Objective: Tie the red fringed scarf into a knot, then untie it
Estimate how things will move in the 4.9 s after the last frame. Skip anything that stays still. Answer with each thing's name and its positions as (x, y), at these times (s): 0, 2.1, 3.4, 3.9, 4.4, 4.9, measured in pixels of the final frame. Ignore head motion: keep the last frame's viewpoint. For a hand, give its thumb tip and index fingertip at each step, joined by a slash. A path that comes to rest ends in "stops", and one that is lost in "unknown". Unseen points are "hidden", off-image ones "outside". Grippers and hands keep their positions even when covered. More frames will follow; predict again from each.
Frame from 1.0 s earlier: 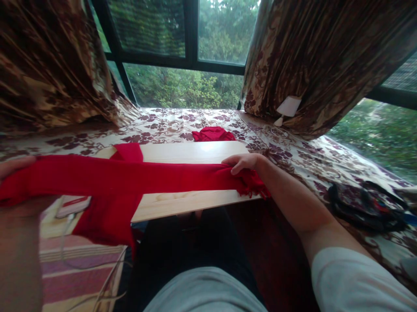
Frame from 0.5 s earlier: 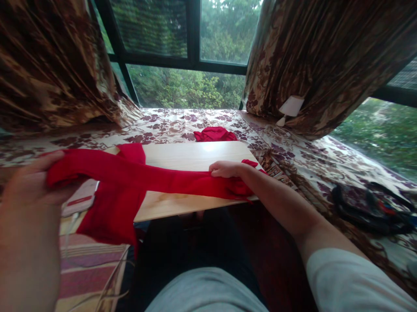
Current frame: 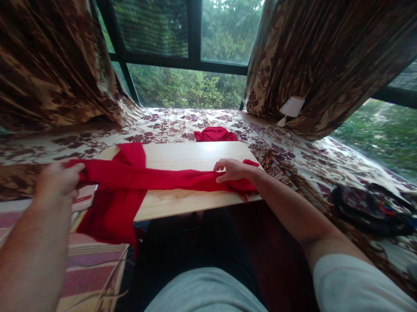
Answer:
red fringed scarf: (173, 179) (188, 137) (200, 151) (200, 159) (200, 160) (198, 154)
left hand: (87, 166)/(83, 164) (100, 139)/(98, 129) (190, 155)/(182, 155) (181, 154)/(176, 155) (173, 172)/(176, 169) (181, 172)/(186, 165)
right hand: (217, 181)/(215, 172) (229, 133)/(229, 128) (219, 156)/(215, 155) (214, 168)/(212, 168) (216, 169)/(213, 167) (200, 170)/(200, 169)

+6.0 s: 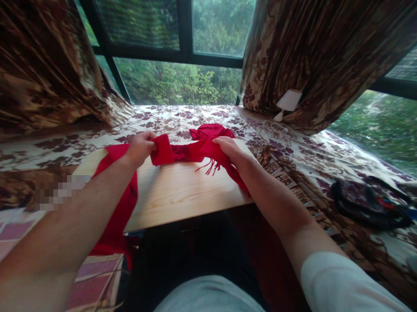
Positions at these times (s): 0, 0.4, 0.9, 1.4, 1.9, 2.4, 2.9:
red fringed scarf: (199, 150) (197, 149) (200, 152) (202, 156) (202, 156) (192, 154) (192, 156)
left hand: (155, 148)/(158, 145) (148, 131)/(145, 127) (169, 153)/(172, 154) (180, 171)/(187, 169) (179, 174)/(184, 174) unknown
right hand: (214, 141)/(211, 145) (225, 132)/(223, 134) (214, 143)/(214, 143) (199, 174)/(196, 171) (203, 176)/(200, 173) (215, 147)/(211, 144) (217, 152)/(216, 153)

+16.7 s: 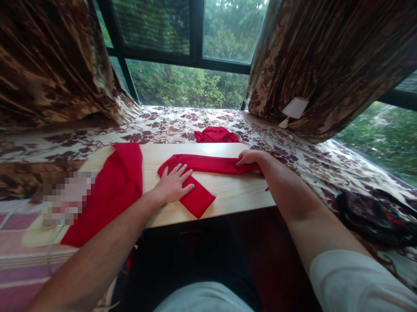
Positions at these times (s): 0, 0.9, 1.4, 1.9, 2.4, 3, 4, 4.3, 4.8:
red fringed scarf: (207, 164) (196, 159) (199, 160) (202, 163) (202, 165) (203, 163) (202, 155) stops
left hand: (193, 184)/(192, 170) (193, 180)/(197, 165) (192, 179)/(198, 168) (193, 178)/(199, 168) (192, 178)/(198, 169) (195, 183)/(199, 169) (192, 187)/(197, 181) (194, 182)/(197, 179) (191, 181)/(193, 180)

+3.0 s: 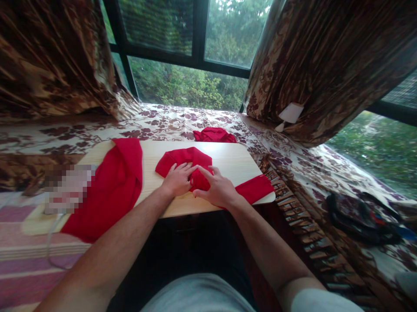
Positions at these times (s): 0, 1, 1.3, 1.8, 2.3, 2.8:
red fringed scarf: (202, 160) (201, 152) (199, 152) (199, 152) (200, 151) (195, 155)
left hand: (194, 179)/(198, 166) (190, 183)/(196, 177) (193, 178)/(195, 175) (189, 176)/(192, 176) (189, 175)/(193, 174) (187, 171)/(190, 171)
right hand: (196, 189)/(200, 169) (209, 165)/(209, 165) (209, 165)/(209, 165) (209, 165)/(209, 165) (205, 161)/(205, 161) (192, 170)/(196, 173)

